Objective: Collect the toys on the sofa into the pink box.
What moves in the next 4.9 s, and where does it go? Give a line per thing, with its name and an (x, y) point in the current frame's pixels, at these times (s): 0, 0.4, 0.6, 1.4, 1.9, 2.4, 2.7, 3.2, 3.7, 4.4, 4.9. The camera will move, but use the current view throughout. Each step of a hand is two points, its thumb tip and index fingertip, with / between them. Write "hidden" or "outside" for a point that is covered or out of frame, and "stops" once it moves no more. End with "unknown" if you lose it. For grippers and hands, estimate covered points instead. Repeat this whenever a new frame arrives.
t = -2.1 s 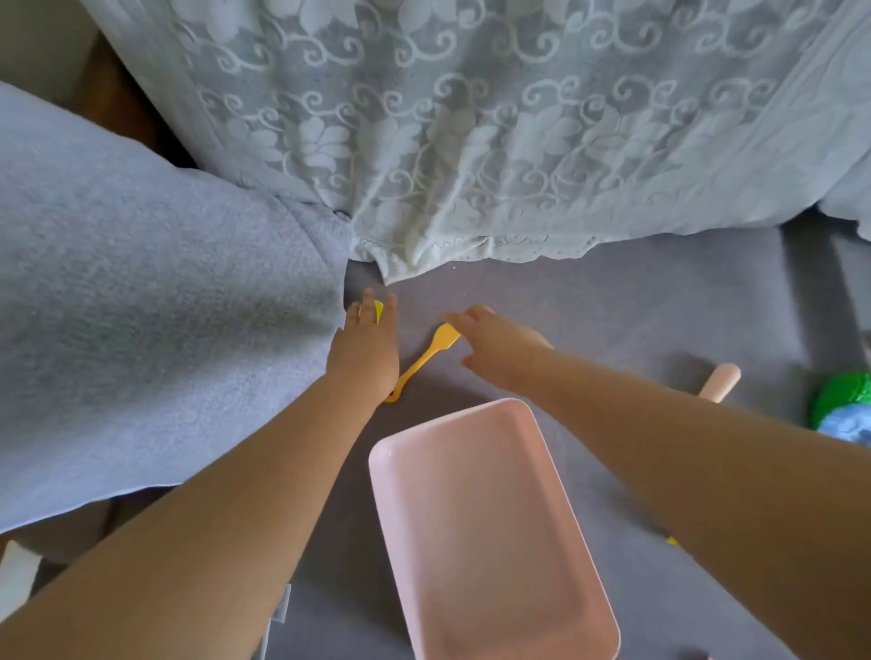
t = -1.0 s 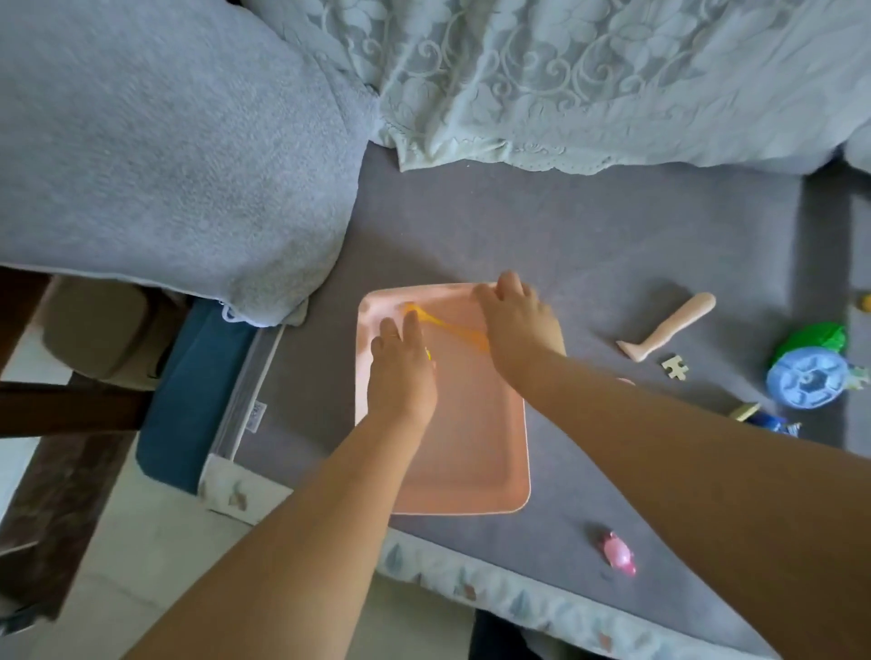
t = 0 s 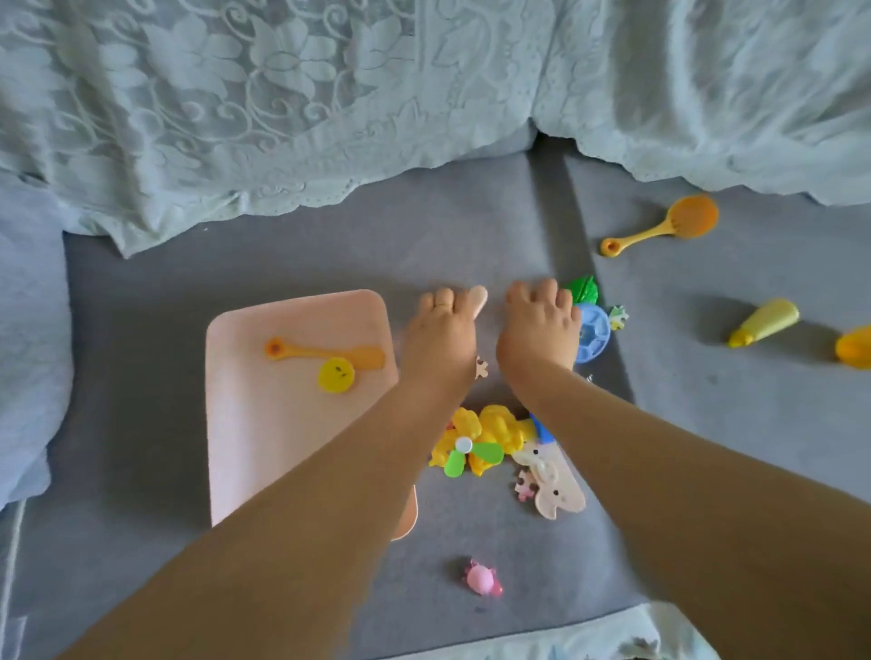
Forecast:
doll leg: (470, 305) (475, 308) (438, 283) (284, 393) (284, 393) (284, 393) (284, 393) (284, 393) (284, 393) hidden hidden
blue toy wheel: (585, 333) (570, 328) (494, 315) (414, 323) (365, 328) stops
green toy gourd: (582, 291) (582, 291) (582, 291) (582, 291) (582, 294) (545, 280) (355, 327) (292, 433) stops
orange slotted toy spoon: (667, 226) (667, 226) (667, 226) (667, 226) (664, 229) (627, 254) (454, 319) (331, 386) (362, 453) stops
yellow toy with green propeller: (483, 437) (483, 437) (483, 437) (483, 437) (483, 437) (483, 437) (483, 437) (483, 437) (470, 436) (301, 383) (301, 383)
left hand: (461, 337)/(474, 295) (468, 309)/(467, 295) (425, 313)/(429, 286) (382, 320)/(389, 279) (594, 311)/(556, 274) (541, 298)/(537, 251) (368, 341)/(330, 324) (370, 396)/(358, 358) (437, 444)/(439, 415) (386, 469)/(386, 439) (456, 401)/(454, 379)
right hand: (525, 318)/(520, 301) (553, 336)/(568, 302) (467, 324)/(499, 290) (416, 303)/(421, 271) (640, 266)/(623, 220) (600, 251)/(584, 239) (422, 274)/(415, 267) (454, 344)/(435, 331) (484, 474)/(469, 408) (412, 354)/(409, 312) (482, 375)/(479, 357)

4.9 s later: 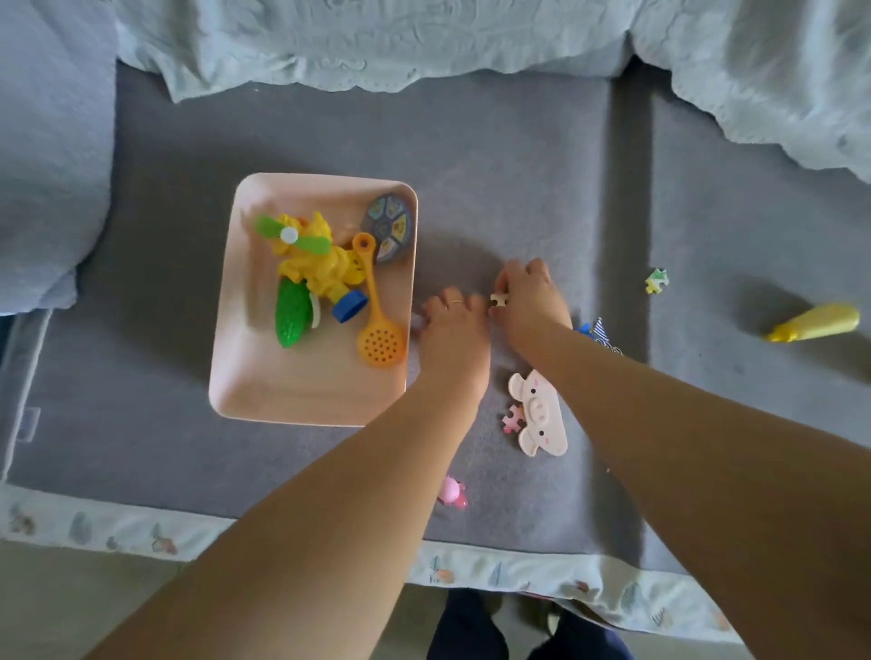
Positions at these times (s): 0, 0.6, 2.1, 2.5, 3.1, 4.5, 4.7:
beige puzzle piece: (498, 299) (449, 258) (489, 316) stops
small pink toy turtle: (450, 491) (450, 491) hidden hidden (444, 420) hidden hidden
flat pale pink pig toy: (539, 412) (539, 412) (539, 412) (543, 420) (454, 342) stops
blue toy sailing ship: (596, 333) (596, 333) (596, 333) (596, 333) (596, 333) (596, 333) (545, 357)
left hand: (464, 321)/(468, 300) (402, 298)/(414, 277) (459, 486)/(421, 467) (463, 468)/(437, 460) (526, 430)/(516, 405) (432, 380)/(419, 377) (426, 378)/(397, 366)
right hand: (497, 305)/(499, 287) (449, 263)/(432, 260) (545, 424)/(540, 371) (553, 393)/(546, 389) (586, 324)/(556, 296) (581, 328)/(561, 304) (561, 391)/(544, 324)

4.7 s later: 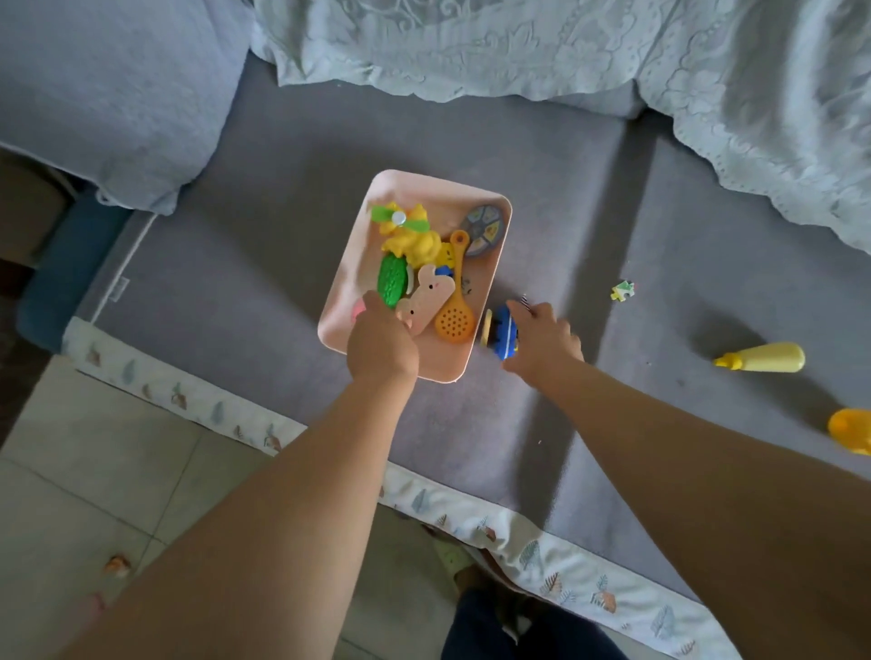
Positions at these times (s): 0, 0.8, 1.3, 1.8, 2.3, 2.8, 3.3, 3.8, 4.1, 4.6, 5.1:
pink plastic box: (415, 275) (415, 275) (415, 275) (415, 275) (415, 275) (415, 275) (415, 275) (415, 275) (415, 275) (415, 274) (218, 446)
blue toy sailing ship: (506, 332) (437, 337) stops
yellow toy squeeze bottle: (764, 358) (764, 358) (738, 350) (714, 343) (499, 234) (467, 267) stops
orange toy cup: (852, 430) (852, 430) (852, 430) (852, 430) (852, 430) (852, 430) (774, 392) (694, 354) (512, 268) outside outside
left hand: (397, 314)/(379, 302) (429, 263)/(406, 239) (636, 294)/(641, 258) (622, 299)/(624, 301) (456, 249)/(447, 246) (575, 302)/(567, 264) (792, 412)/(788, 365) (663, 355)/(659, 315) (504, 333)/(469, 283) (462, 343)/(445, 309) (323, 507)/(313, 470)
right hand: (510, 360)/(511, 304) (485, 311)/(515, 262) (740, 347)/(729, 319) (740, 350)/(734, 330) (501, 234)/(506, 242) (628, 318)/(630, 283) (859, 446)/(837, 405) (701, 372)/(693, 328) (506, 286)/(506, 242) (468, 324)/(470, 321) (316, 455)/(319, 445)

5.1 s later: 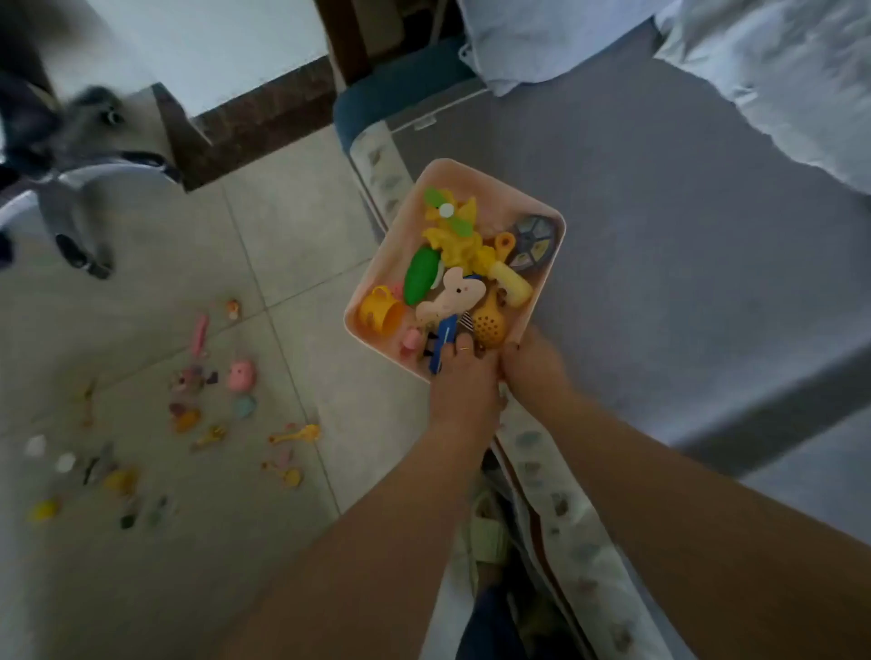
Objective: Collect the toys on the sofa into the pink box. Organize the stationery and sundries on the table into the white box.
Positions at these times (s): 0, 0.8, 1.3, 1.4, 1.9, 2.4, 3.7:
pink plastic box: (456, 275) (333, 463) (289, 449) (269, 445) (259, 455) (259, 455) hidden
left hand: (487, 376)/(496, 346) (364, 509)/(370, 496) (314, 490)/(316, 477) (290, 489)/(290, 475) (280, 532)/(248, 511) outside outside
right hand: (510, 338)/(507, 334) (373, 485)/(377, 483) (329, 469)/(328, 451) (315, 472)/(312, 444) (275, 541)/(254, 492) outside outside

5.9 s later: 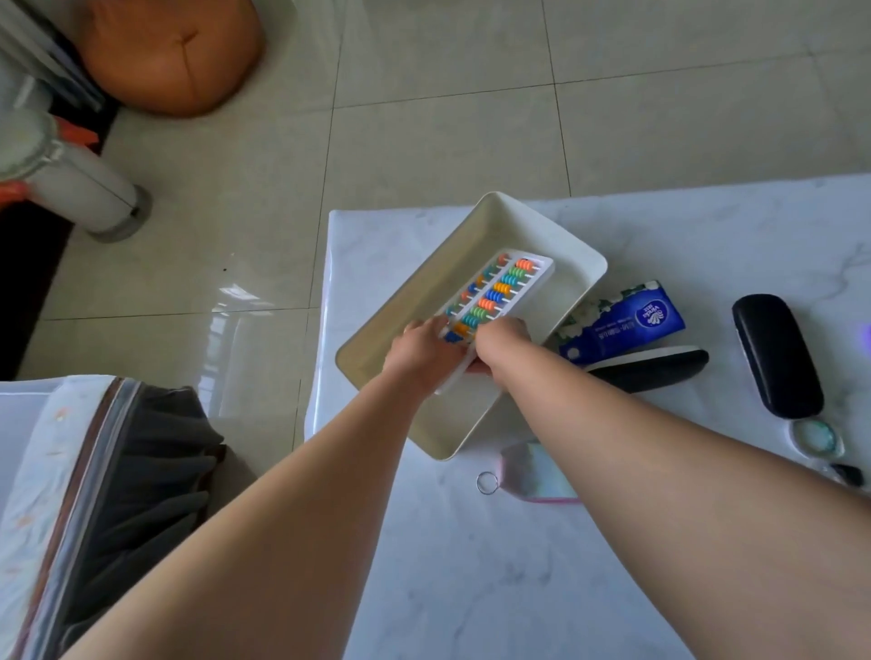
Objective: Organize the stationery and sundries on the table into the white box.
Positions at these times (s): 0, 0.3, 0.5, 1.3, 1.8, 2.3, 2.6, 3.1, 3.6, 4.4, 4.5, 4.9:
abacus with colorful beads: (483, 306) (473, 293) (459, 297) (445, 383) (466, 407) stops
white plastic box: (471, 324) (471, 324) (471, 324) (474, 384) (487, 405) stops
blue tissue pack: (619, 324) (619, 324) (619, 324) (619, 324) (619, 324) (604, 333) (614, 319) (474, 305) stops
white and black glasses case with lettering: (645, 369) (645, 369) (645, 369) (645, 369) (645, 369) (645, 369) (645, 369) hidden hidden (625, 398) (624, 392) (566, 348)
left hand: (465, 338)/(449, 314) (461, 366)/(466, 308) (444, 366)/(459, 316) (515, 496)/(451, 410) (515, 393)/(495, 373) (599, 359)/(583, 289) (592, 327)/(599, 286) (446, 325)/(437, 257) (454, 329)/(449, 283) (615, 433)/(598, 380) (613, 443)/(596, 380) (575, 387)/(551, 306)
right hand: (473, 330)/(484, 324) (491, 319)/(500, 293) (478, 341)/(483, 296) (527, 353)/(468, 342) (571, 342)/(536, 321) (643, 340)/(598, 279) (640, 336)/(623, 285) (502, 330)/(482, 268) (501, 330)/(497, 283) (626, 426)/(636, 369) (622, 422)/(632, 364) (557, 393)/(568, 315)

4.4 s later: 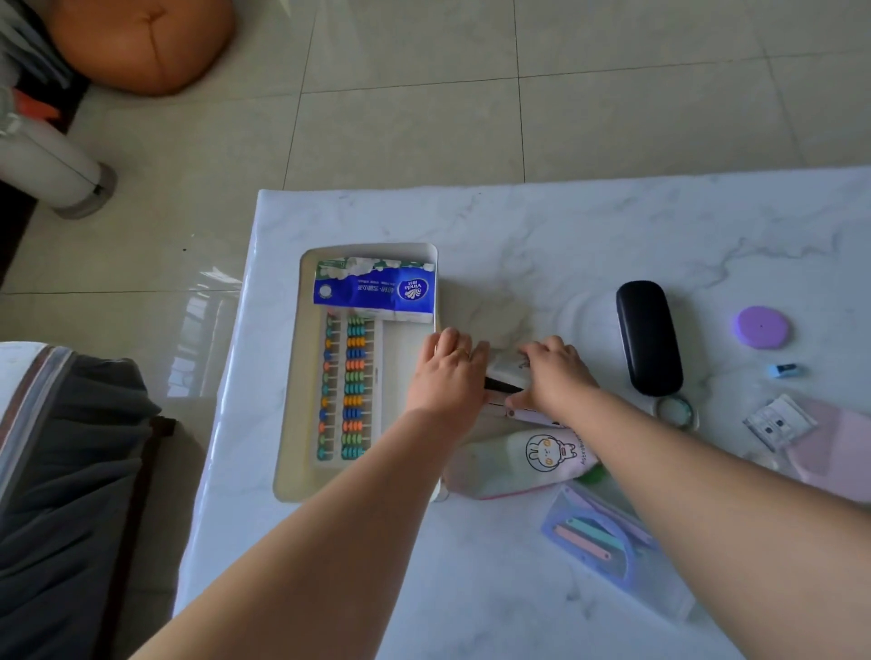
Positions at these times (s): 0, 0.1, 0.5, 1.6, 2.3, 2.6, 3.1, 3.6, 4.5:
white and black glasses case with lettering: (504, 374) (502, 369) (435, 324) (383, 337) (376, 334) stops
black glasses case: (649, 337) (649, 337) (649, 337) (649, 337) (643, 329) (572, 306) (383, 361) (374, 383) (377, 389)
lilac stationery tool: (533, 415) (533, 415) (533, 415) (533, 415) (533, 415) (533, 415) (533, 415) (533, 415) (472, 351)
left hand: (485, 405)/(476, 356) (482, 415)/(473, 356) (439, 359)/(420, 283) (382, 346)/(370, 304) (564, 374)/(549, 328) (518, 360)/(528, 293) (364, 380)/(362, 330) (358, 397)/(366, 353) (354, 425)/(357, 382)
right hand: (502, 400)/(522, 349) (497, 396)/(516, 344) (425, 365)/(440, 293) (394, 330)/(400, 313) (627, 360)/(672, 313) (566, 350)/(601, 287) (415, 391)/(397, 328) (406, 380)/(385, 350) (497, 371)/(496, 342)

